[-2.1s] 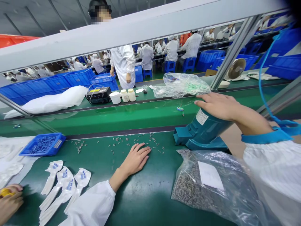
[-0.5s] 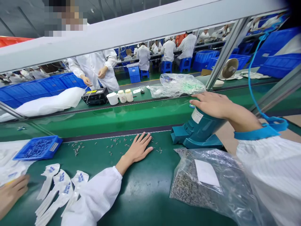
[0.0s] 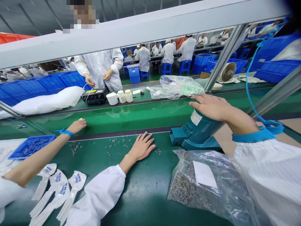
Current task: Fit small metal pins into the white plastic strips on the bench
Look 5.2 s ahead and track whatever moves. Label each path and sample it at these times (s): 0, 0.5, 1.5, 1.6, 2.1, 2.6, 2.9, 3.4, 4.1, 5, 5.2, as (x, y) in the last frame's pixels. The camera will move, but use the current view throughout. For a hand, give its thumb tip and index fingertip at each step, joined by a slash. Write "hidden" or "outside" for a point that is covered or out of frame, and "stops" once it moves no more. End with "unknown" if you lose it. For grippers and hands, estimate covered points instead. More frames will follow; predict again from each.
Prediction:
left hand: (155, 147)/(155, 140) (165, 165)/(169, 152) (117, 155)/(113, 148) (119, 162)/(112, 156) (121, 153)/(114, 145) (128, 151)/(121, 141) (138, 152)/(140, 144) (139, 152)/(142, 147) (140, 151)/(144, 147) (137, 146)/(139, 140) (138, 146)/(138, 139)

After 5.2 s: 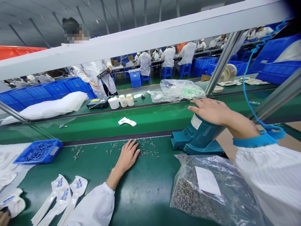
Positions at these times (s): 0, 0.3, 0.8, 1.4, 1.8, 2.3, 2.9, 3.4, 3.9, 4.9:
left hand: (139, 150)/(140, 143) (143, 153)/(145, 144) (140, 148)/(141, 141) (145, 175)/(153, 169) (153, 179)/(154, 179) (125, 155)/(126, 157) (141, 166)/(147, 162) (125, 158)/(130, 154) (143, 152)/(145, 143) (146, 149)/(144, 139)

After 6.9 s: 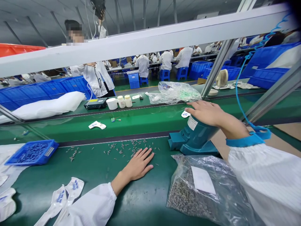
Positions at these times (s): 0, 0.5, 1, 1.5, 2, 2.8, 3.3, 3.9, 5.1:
left hand: (153, 167)/(156, 154) (138, 161)/(140, 147) (136, 165)/(139, 150) (129, 160)/(131, 147) (129, 161)/(127, 143) (160, 170)/(162, 156) (158, 151)/(155, 138) (176, 139)/(168, 132) (175, 136)/(170, 131)

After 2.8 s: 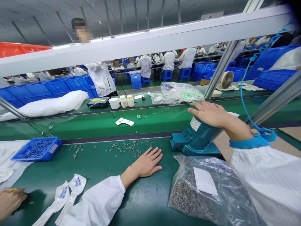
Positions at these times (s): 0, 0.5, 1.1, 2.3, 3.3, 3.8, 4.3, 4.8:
left hand: (161, 170)/(164, 156) (160, 151)/(156, 138) (178, 139)/(170, 132) (177, 136)/(172, 131) (177, 136)/(171, 133) (168, 137)/(171, 138) (180, 135)/(180, 131) (176, 137)/(175, 131)

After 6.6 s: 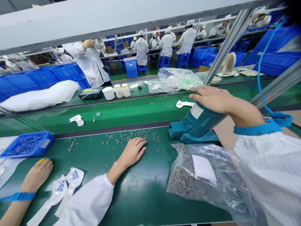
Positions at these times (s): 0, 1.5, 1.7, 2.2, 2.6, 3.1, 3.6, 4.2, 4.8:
left hand: (145, 149)/(148, 143) (138, 147)/(141, 147) (138, 145)/(141, 146) (139, 149)/(140, 148) (134, 150)/(138, 148) (145, 153)/(148, 151) (153, 152)/(152, 138) (158, 150)/(160, 138) (142, 146)/(142, 134)

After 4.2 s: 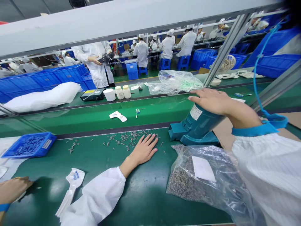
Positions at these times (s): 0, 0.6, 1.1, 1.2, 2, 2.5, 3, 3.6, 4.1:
left hand: (158, 151)/(160, 139) (142, 147)/(142, 135) (129, 144)/(128, 134) (127, 145)/(127, 135) (131, 150)/(133, 138) (159, 147)/(154, 133) (146, 171)/(152, 156) (158, 169)/(161, 153) (160, 158)/(162, 145)

